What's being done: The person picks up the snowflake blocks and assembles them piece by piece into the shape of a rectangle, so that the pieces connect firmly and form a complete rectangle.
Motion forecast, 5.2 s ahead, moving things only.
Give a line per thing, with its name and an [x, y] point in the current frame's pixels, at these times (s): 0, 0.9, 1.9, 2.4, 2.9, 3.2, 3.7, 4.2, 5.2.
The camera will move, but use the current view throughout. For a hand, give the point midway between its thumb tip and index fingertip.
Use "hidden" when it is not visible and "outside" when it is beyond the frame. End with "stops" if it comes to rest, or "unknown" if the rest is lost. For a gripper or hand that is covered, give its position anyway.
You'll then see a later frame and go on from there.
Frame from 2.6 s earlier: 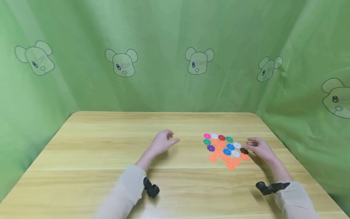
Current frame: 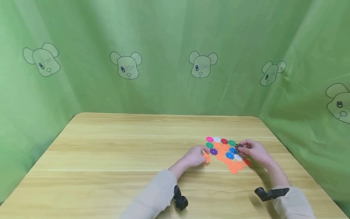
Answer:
orange snowflake block: [206, 156] [169, 148] [164, 148] [165, 149] [164, 148] [163, 148] stops
brown snowflake block: [239, 147] [194, 145] [172, 147] [171, 149] [170, 148] stops
left hand: [214, 157] [178, 146] [174, 146] stops
right hand: [246, 147] [202, 144] [181, 147] [180, 149] [179, 149] [179, 149] [178, 149] [185, 148] [220, 148]

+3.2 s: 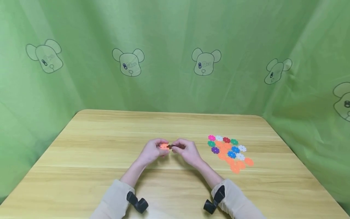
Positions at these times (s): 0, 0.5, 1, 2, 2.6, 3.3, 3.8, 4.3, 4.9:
purple snowflake block: [215, 150] [215, 150] [215, 150] [215, 149] [214, 148] [199, 146] [187, 146] [180, 146] [177, 146]
right hand: [180, 147] [180, 147] [187, 146] [222, 147] [221, 147] [208, 146] [196, 145] [188, 144] [186, 144]

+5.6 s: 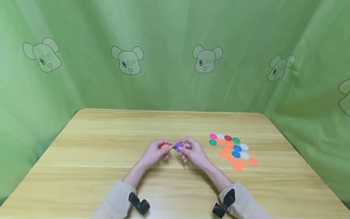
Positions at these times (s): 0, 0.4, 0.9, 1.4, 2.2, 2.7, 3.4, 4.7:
orange snowflake block: [221, 142] [221, 142] [221, 142] [221, 142] [221, 142] [221, 142] [220, 142] [198, 145]
right hand: [187, 145] [187, 146] [186, 146] [186, 148] [209, 142] [231, 137] [229, 141] [207, 144]

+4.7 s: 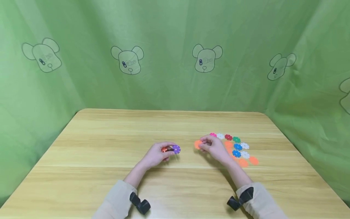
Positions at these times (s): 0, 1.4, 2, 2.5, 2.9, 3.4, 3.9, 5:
orange snowflake block: [198, 145] [184, 149] [184, 149] [183, 150] stops
green snowflake block: [213, 142] [213, 142] [213, 142] [213, 142] [213, 142] [213, 142] [212, 141] [202, 142]
right hand: [207, 143] [192, 150] [192, 150] [190, 151] [195, 148] [217, 136] [222, 139] [210, 142]

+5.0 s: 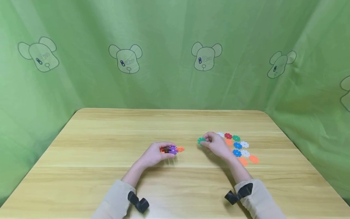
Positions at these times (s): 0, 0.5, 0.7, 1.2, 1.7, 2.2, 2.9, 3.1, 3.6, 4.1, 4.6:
orange snowflake block: [163, 150] [162, 149] [162, 149] [161, 149] [162, 149] [162, 150] [162, 152] [162, 153] [161, 167] [161, 171] [157, 171]
brown snowflake block: [167, 150] [167, 149] [166, 148] [166, 148] [166, 148] [166, 149] [167, 151] [167, 152] [166, 159] [166, 166] [164, 167]
purple snowflake block: [173, 150] [173, 149] [172, 148] [172, 149] [172, 147] [173, 148] [173, 150] [173, 152] [173, 160] [172, 162] [169, 164]
orange snowflake block: [180, 149] [180, 148] [179, 148] [180, 147] [180, 147] [180, 147] [180, 149] [179, 150] [177, 153] [175, 154] [174, 157]
green snowflake block: [201, 141] [189, 145] [188, 145] [187, 146] [187, 146] [187, 147] [186, 147] [185, 148] [182, 150] [180, 151] [181, 155]
right hand: [209, 141] [197, 145] [195, 143] [195, 144] [193, 145] [194, 145] [192, 146] [192, 147] [191, 149] [190, 149] [198, 145]

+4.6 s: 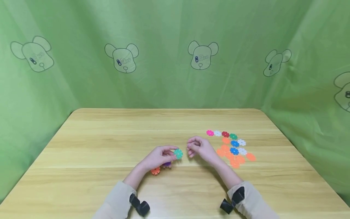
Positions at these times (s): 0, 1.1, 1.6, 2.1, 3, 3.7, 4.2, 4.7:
orange snowflake block: [220, 152] [220, 152] [220, 152] [217, 150] [186, 155] [184, 154] stops
right hand: [195, 144] [226, 140] [227, 151] [223, 150] [194, 155] [191, 155] [190, 157] [192, 156]

